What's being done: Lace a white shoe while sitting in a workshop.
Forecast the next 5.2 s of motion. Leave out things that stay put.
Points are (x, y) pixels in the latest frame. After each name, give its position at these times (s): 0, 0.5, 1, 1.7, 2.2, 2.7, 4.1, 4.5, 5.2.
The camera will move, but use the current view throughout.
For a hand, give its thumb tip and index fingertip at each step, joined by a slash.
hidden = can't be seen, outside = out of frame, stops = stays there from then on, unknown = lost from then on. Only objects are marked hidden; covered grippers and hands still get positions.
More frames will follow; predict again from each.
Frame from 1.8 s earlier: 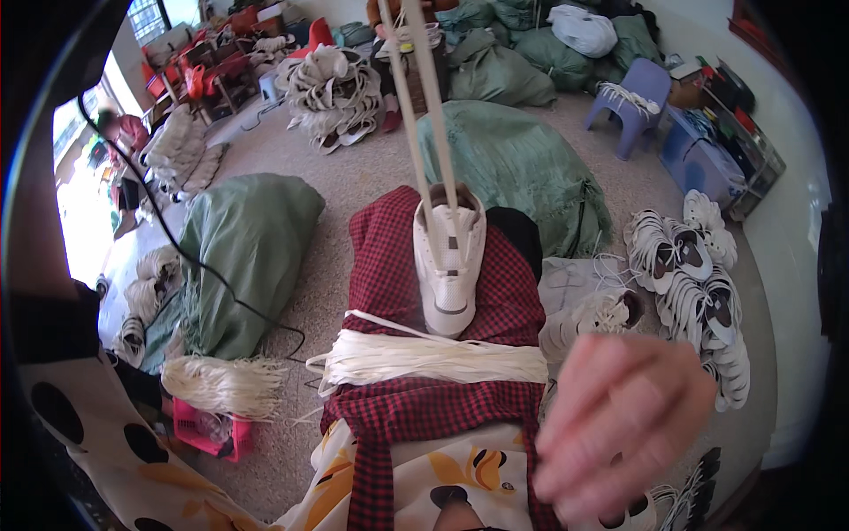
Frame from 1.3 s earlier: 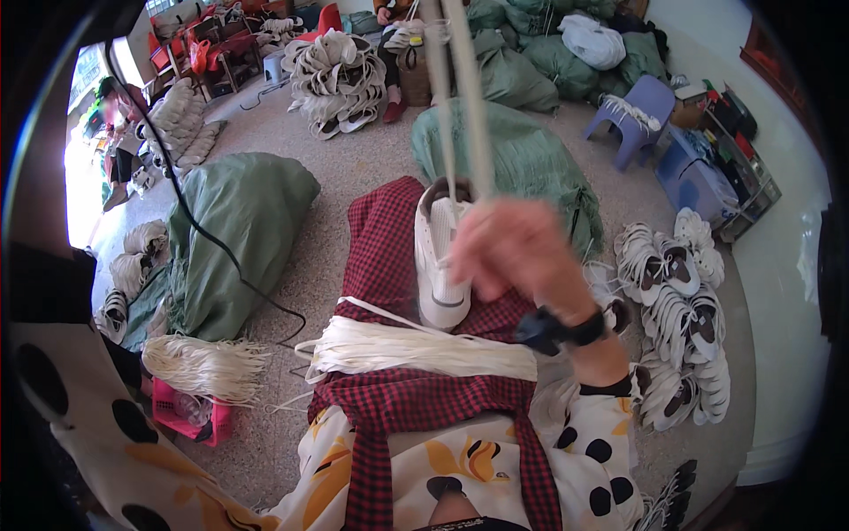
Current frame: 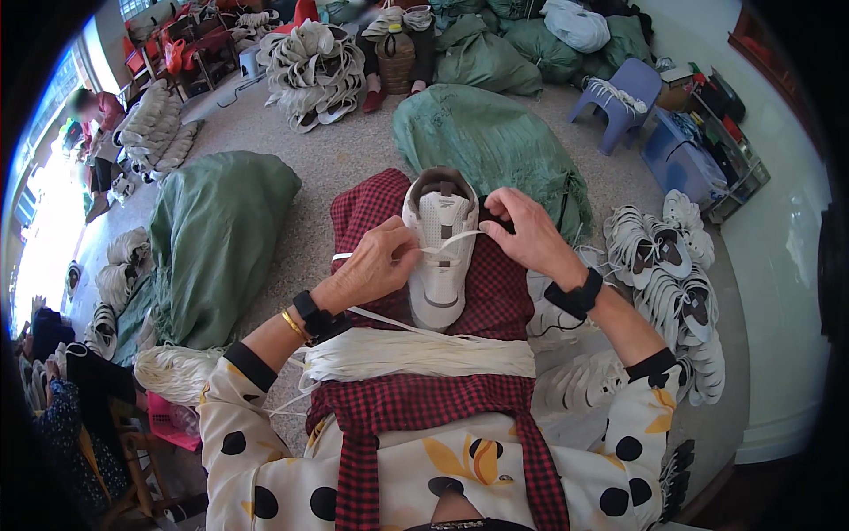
flat white shoelace: (446, 244) (443, 257) (448, 254) (438, 255) (442, 255) (452, 256) (437, 267) stops
left hand: (417, 253)/(410, 252) (416, 253)/(409, 253) (414, 257)/(409, 252) (381, 256)/(384, 252) (136, 228)/(145, 211) (110, 242)/(109, 232) (400, 258)/(403, 257) (407, 251)/(410, 247) (395, 248)/(408, 239)
right hand: (485, 233)/(491, 220) (471, 266)/(464, 245) (490, 233)/(493, 232) (486, 256)/(486, 249) (712, 208)/(708, 191) (701, 229)/(702, 220) (472, 234)/(461, 227) (434, 235)/(425, 223) (432, 221)/(430, 210)

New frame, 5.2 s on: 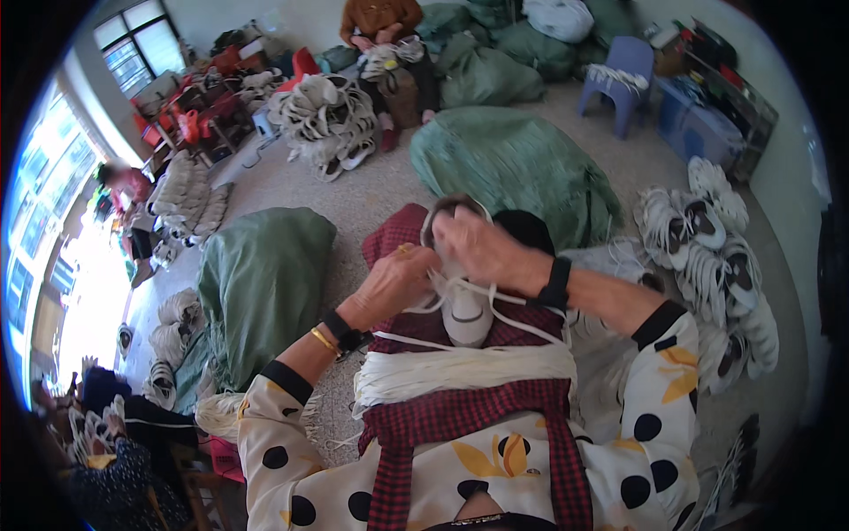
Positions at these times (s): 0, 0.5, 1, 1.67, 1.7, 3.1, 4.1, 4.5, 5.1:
flat white shoelace: (464, 285) (486, 297) (487, 295) (459, 279) (458, 279) (458, 270) stops
left hand: (424, 277)/(434, 267) (464, 272)/(466, 269) (470, 269)/(469, 269) (386, 260)/(383, 258) (391, 260)/(389, 257) (311, 271)/(305, 256) (384, 250)/(380, 255) (428, 288)/(421, 273) (430, 298)/(425, 288)
right hand: (454, 246)/(449, 236) (497, 233)/(491, 239) (487, 271)/(476, 247) (478, 260)/(478, 256) (478, 259)/(478, 256) (555, 220)/(547, 212) (494, 267)/(481, 259) (487, 262)/(496, 258) (476, 252)/(483, 263)

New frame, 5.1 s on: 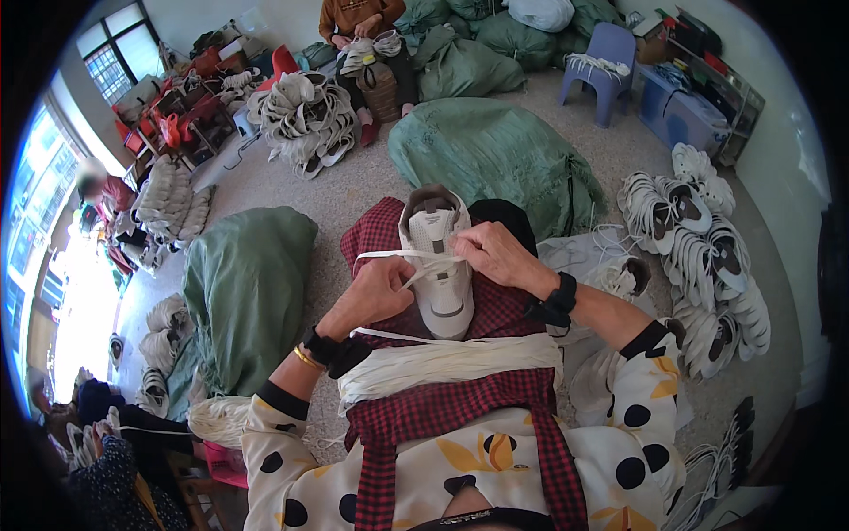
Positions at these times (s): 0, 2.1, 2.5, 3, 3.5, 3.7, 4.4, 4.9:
flat white shoelace: (431, 260) (441, 260) (435, 259) (441, 258) (442, 263) (443, 263) (444, 266) (444, 277)
left hand: (410, 291)/(405, 282) (353, 270)/(363, 262) (177, 286)/(180, 277) (217, 279)/(217, 270) (398, 251)/(397, 249) (402, 261)/(400, 260) (405, 267)/(406, 264) (409, 263)/(405, 232)
right hand: (453, 243)/(462, 254) (520, 237)/(515, 234) (685, 145)/(676, 131) (639, 162)/(633, 155) (472, 248)/(472, 244) (473, 250)/(472, 245) (473, 234)/(454, 225) (426, 251)/(419, 236)

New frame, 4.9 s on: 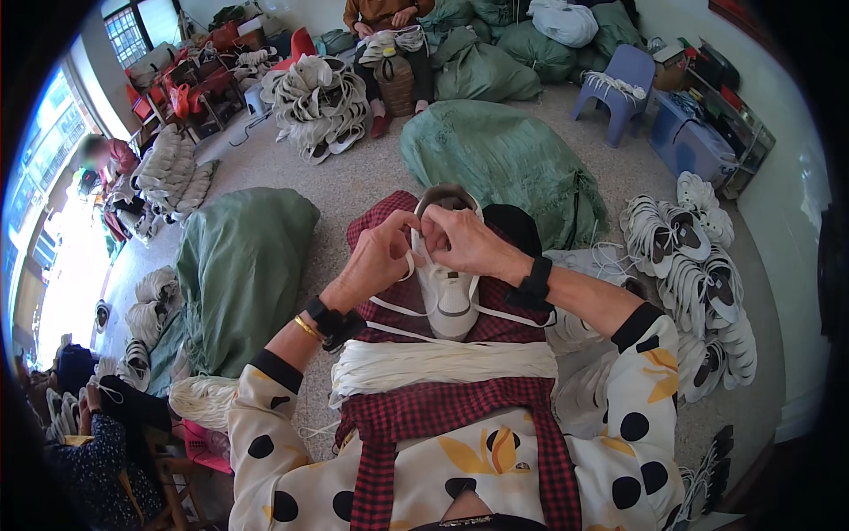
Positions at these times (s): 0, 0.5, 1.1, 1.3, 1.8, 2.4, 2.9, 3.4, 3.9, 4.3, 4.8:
flat white shoelace: (451, 277) (458, 264) (456, 268) (455, 267) (459, 266) (464, 267) (458, 267) (462, 260) (470, 262) stops
left hand: (417, 260)/(417, 228) (415, 233)/(427, 222) (433, 243)/(430, 242) (431, 251)/(430, 245) (436, 252)/(434, 247) (452, 253)/(442, 239) (453, 251)/(452, 187) (450, 238)/(459, 210) (444, 247)/(447, 232) (453, 256)/(459, 249) (457, 256)/(463, 247)
right hand: (436, 250)/(431, 234) (526, 202)/(534, 192) (458, 223)/(459, 205) (442, 228)/(453, 213) (433, 218)/(456, 228) (438, 219)/(454, 225) (470, 230)/(471, 207) (537, 215)/(538, 206) (509, 242)/(511, 235) (482, 255)/(485, 252) (475, 249)/(484, 247)

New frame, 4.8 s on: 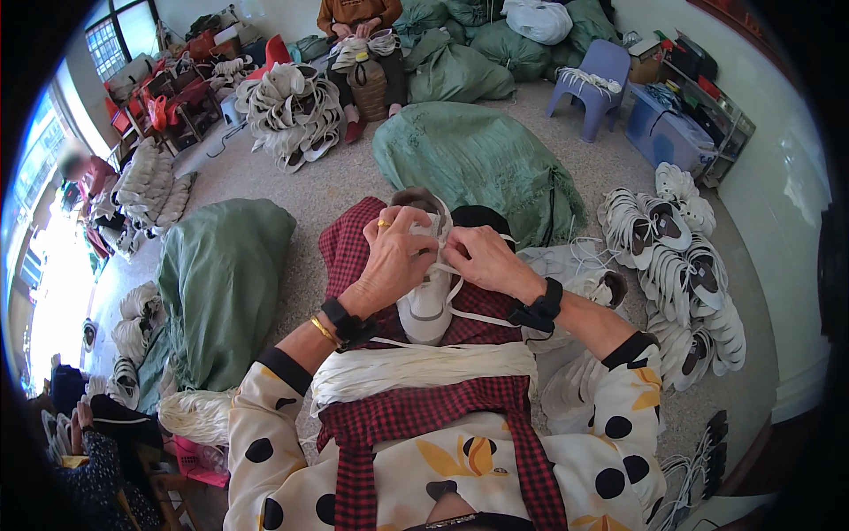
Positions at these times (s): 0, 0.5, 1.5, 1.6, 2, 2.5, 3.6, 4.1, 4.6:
flat white shoelace: (440, 269) (427, 260) (434, 255) (435, 256) (424, 261) (424, 261) (417, 265) stops
left hand: (427, 259)/(432, 250) (377, 237)/(378, 237) (416, 223)/(408, 210) (419, 230)/(414, 221) (411, 231)/(414, 233) (409, 231)/(412, 234) (420, 234)/(423, 209) (421, 245)/(412, 241) (413, 244)/(408, 243)
right hand: (445, 251)/(454, 248) (455, 245)/(448, 226) (451, 229)/(441, 236) (453, 238)/(445, 240) (435, 300)/(431, 291) (435, 298)/(429, 287) (436, 252)/(439, 253) (443, 252)/(447, 253) (425, 250)/(428, 246)

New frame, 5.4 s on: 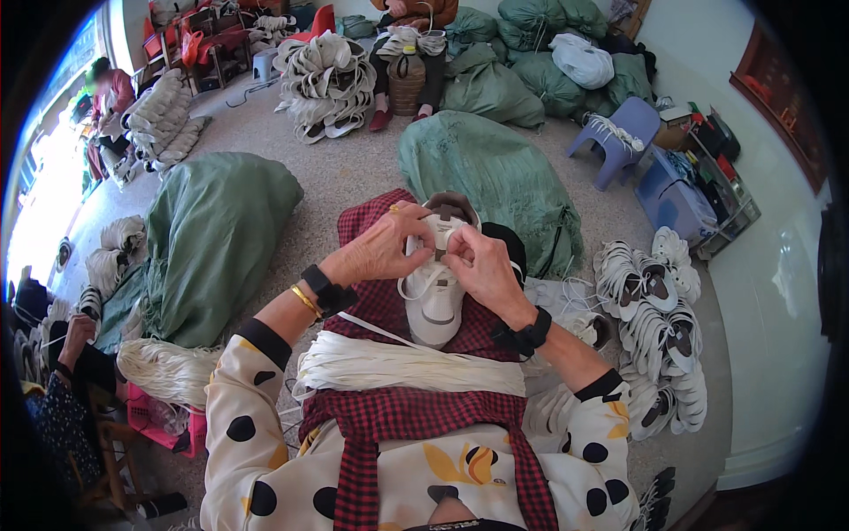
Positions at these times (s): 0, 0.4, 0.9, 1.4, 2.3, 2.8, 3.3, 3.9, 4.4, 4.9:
flat white shoelace: (430, 276) (438, 271) (433, 259) (440, 258) (436, 260) (440, 257) (443, 254) (455, 254) (444, 257) (438, 258)
left hand: (424, 252)/(424, 245) (400, 243)/(395, 240) (231, 202)/(223, 205) (364, 231)/(364, 220) (407, 239)/(397, 244) (430, 254)/(409, 248) (383, 248)/(380, 235) (150, 207)/(158, 190) (338, 204)/(349, 192) (406, 240)/(407, 237)
right hand: (445, 259)/(455, 246) (466, 246)/(464, 230) (480, 232)/(481, 226) (492, 240)/(486, 226) (462, 241)/(468, 233) (468, 233)/(478, 238) (502, 249)/(501, 240) (683, 237)/(679, 224) (512, 238)/(508, 231) (470, 241)/(474, 239)

